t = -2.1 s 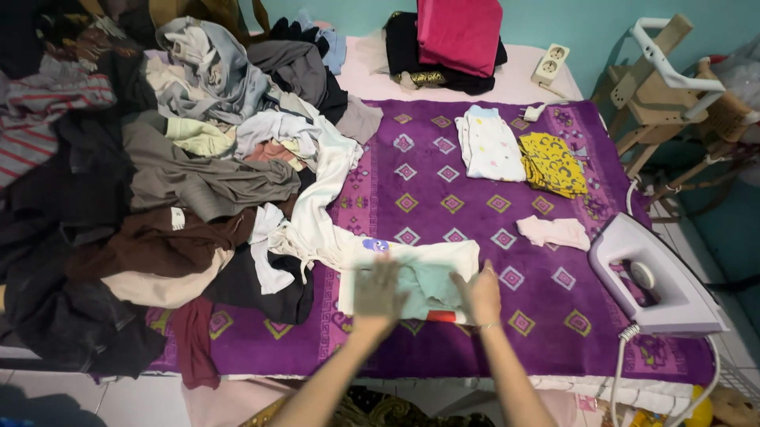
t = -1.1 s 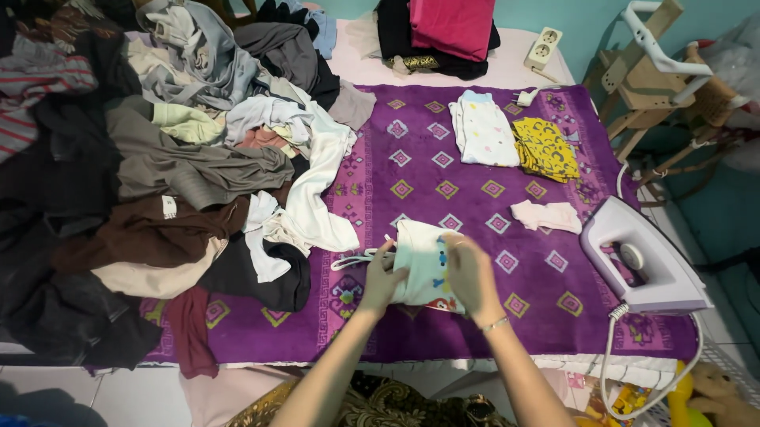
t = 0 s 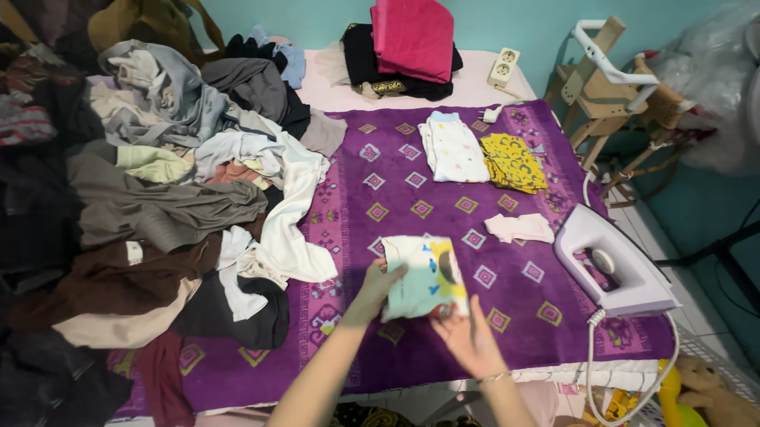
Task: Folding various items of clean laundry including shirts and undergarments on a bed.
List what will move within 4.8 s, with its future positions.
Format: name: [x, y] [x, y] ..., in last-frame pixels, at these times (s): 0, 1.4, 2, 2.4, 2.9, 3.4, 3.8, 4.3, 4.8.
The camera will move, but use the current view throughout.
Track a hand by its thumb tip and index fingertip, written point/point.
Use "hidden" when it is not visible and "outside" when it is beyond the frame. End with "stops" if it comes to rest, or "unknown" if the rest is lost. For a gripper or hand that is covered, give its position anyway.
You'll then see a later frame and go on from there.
white cartoon-print top with strings: [423, 276] [457, 155] stops
small bluish-white undershirt: [235, 151] [235, 151] [235, 151] [265, 146] [311, 228] [385, 254] [421, 254] [433, 282] [428, 240]
left hand: [406, 267]/[400, 261] [373, 256]/[366, 232] [219, 159]/[201, 127] [252, 146]/[251, 148] [296, 192]/[317, 203] [390, 209]/[393, 195] [379, 222]/[397, 217] [409, 241]/[407, 216] [397, 207]/[393, 190]
right hand: [477, 295]/[451, 295] [420, 215]/[424, 206] [371, 269]/[364, 248] [369, 272]/[365, 251] [352, 220]/[348, 211] [424, 239]/[411, 218] [459, 240]/[450, 232] [460, 239]/[473, 214] [465, 196]/[480, 188]

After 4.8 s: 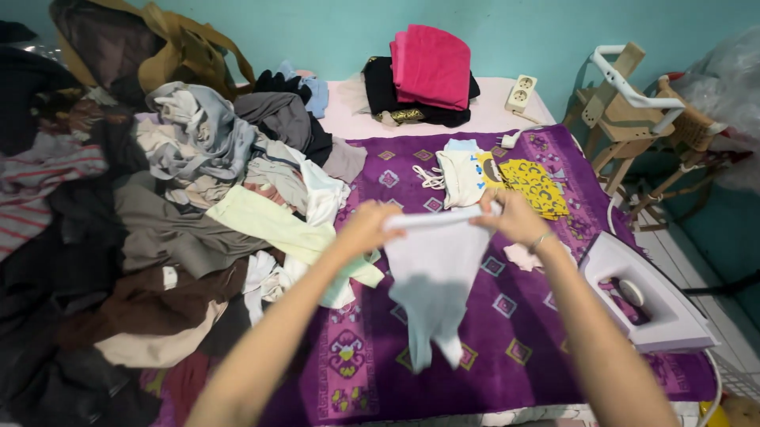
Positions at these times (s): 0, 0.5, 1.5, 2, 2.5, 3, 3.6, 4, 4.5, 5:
small bluish-white undershirt: [433, 270] [422, 249] [403, 284] [424, 263] [388, 178] stops
pale yellow-green tank top: [279, 228] [279, 228] [279, 228] [279, 228] [290, 257] [361, 239] [386, 284] [389, 289] [394, 289] [401, 219]
left hand: [405, 235]/[401, 219] [370, 274]/[380, 264] [415, 301]/[406, 277] [355, 283]/[362, 274] [312, 255]/[300, 239] [334, 202]/[338, 197] [351, 307]/[360, 296] [389, 332]/[379, 310] [350, 312]/[348, 299] [354, 220]/[358, 203]
right hand: [473, 224]/[488, 216] [497, 290]/[485, 276] [424, 298]/[418, 287] [442, 239]/[449, 239] [370, 275]/[378, 257] [473, 200]/[471, 193] [489, 364]/[478, 354] [432, 295]/[437, 281] [459, 306]/[456, 304] [468, 224]/[462, 213]

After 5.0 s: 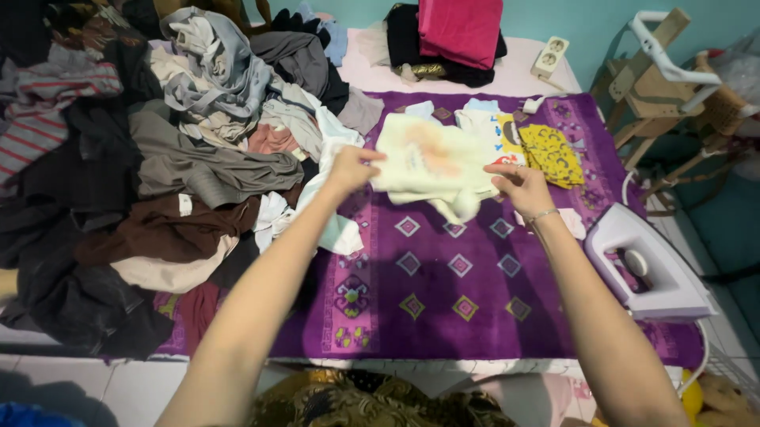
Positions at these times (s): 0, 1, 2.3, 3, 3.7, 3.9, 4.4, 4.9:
pale yellow-green tank top: [433, 164] [449, 200] [439, 249] [411, 240] [447, 138] [435, 109] [430, 134] [430, 134]
white T-shirt: [325, 178] [325, 178] [325, 178] [325, 178] [312, 138] [311, 131] [302, 140] [412, 229]
left hand: [380, 169]/[384, 152] [396, 171]/[400, 152] [446, 291]/[446, 264] [388, 248]/[374, 239] [333, 232]/[304, 204] [334, 230]/[302, 204] [334, 232]/[340, 217] [318, 183]/[321, 170]
right hand: [492, 181]/[488, 170] [504, 201]/[511, 183] [468, 256]/[474, 253] [427, 251]/[435, 242] [459, 139]/[454, 138] [453, 139]/[449, 143] [356, 234]/[355, 220] [525, 156]/[517, 146]

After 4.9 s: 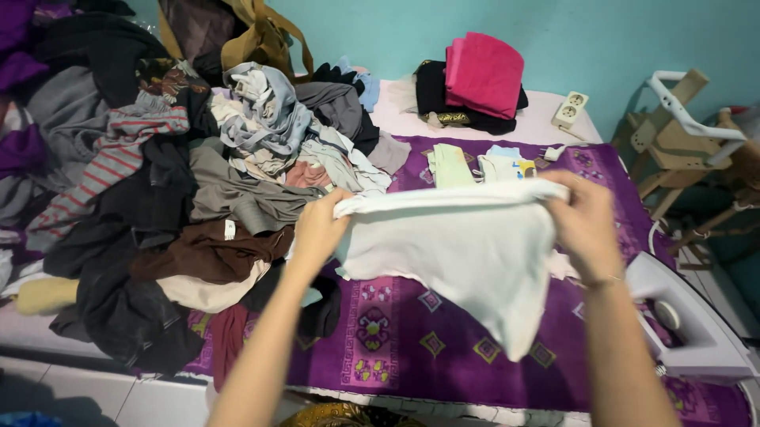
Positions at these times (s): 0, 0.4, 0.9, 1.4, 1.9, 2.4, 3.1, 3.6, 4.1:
white T-shirt: [451, 247] [463, 231] [411, 257] [410, 265] [408, 263] [417, 285] [429, 272] [431, 299] [435, 309]
left hand: [347, 212]/[350, 201] [360, 130]/[368, 124] [450, 331]/[441, 309] [439, 335]/[438, 336] [437, 309]/[442, 318] [358, 281]/[353, 274] [388, 265]/[390, 258] [421, 274]/[426, 268] [420, 284]/[432, 282]
right hand: [541, 195]/[534, 185] [606, 211]/[585, 206] [493, 309]/[487, 304] [443, 314]/[439, 313] [449, 308]/[444, 308] [490, 336]/[490, 345] [477, 266]/[467, 262] [473, 276]/[461, 274] [469, 286]/[459, 274]

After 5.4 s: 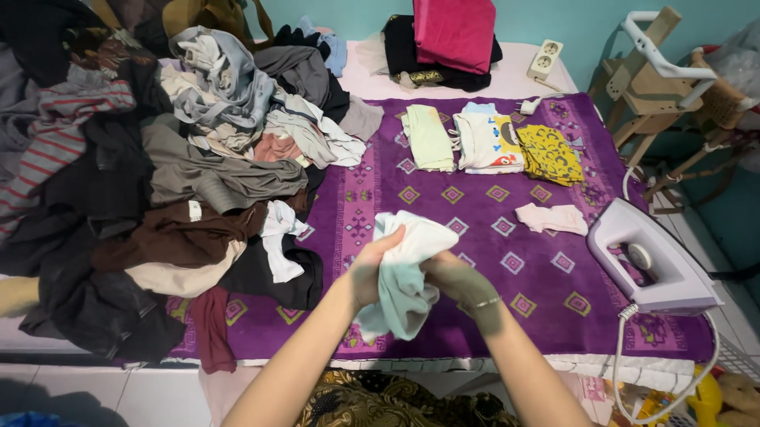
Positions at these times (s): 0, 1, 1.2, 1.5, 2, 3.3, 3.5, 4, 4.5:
white T-shirt: [404, 268] [427, 242] [436, 239] [387, 239] [402, 221] [435, 246] [413, 241] [399, 264] [449, 185]
left hand: [400, 225]/[434, 241] [426, 278]/[427, 262] [369, 241]/[378, 235] [378, 198]/[358, 201] [398, 180]/[409, 150] [320, 205]/[326, 170] [334, 143]/[335, 110] [445, 353]/[455, 316] [307, 84]/[318, 86]
right hand: [409, 261]/[399, 247] [513, 214]/[498, 192] [515, 229]/[518, 208] [552, 206]/[563, 197] [488, 207]/[486, 200] [669, 174]/[656, 173] [548, 180]/[550, 168] [486, 223]/[492, 222] [581, 132]/[576, 130]

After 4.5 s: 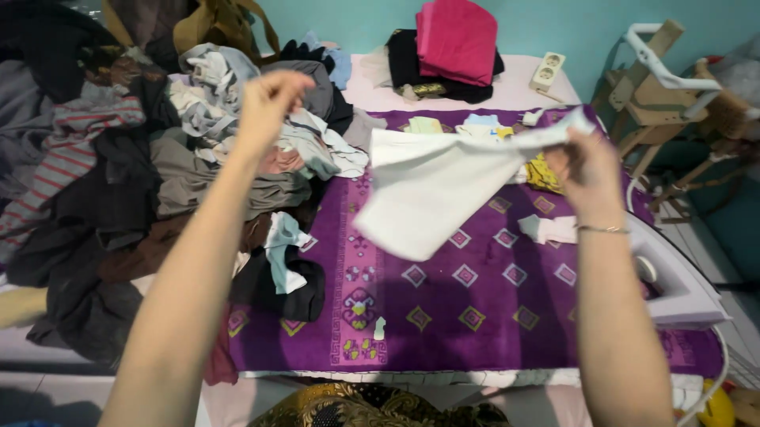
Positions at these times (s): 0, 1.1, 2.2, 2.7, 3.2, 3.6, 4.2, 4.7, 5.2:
white T-shirt: [442, 184] [490, 131] [411, 242] [438, 135] [413, 252] [414, 266] [414, 282] [409, 288] [362, 284]
left hand: [301, 83]/[311, 86] [352, 87]/[359, 68] [305, 241]/[314, 246] [305, 119]/[316, 125] [331, 285]/[325, 288] [336, 261]/[329, 250] [325, 277]/[332, 263] [349, 285]/[351, 265] [308, 286]/[306, 274]
right hand: [573, 131]/[568, 129] [655, 87]/[667, 76] [514, 227]/[505, 223] [574, 117]/[576, 120] [502, 291]/[506, 297] [505, 248]/[507, 247] [506, 287]/[492, 277] [469, 273]/[489, 241] [353, 272]/[352, 259]

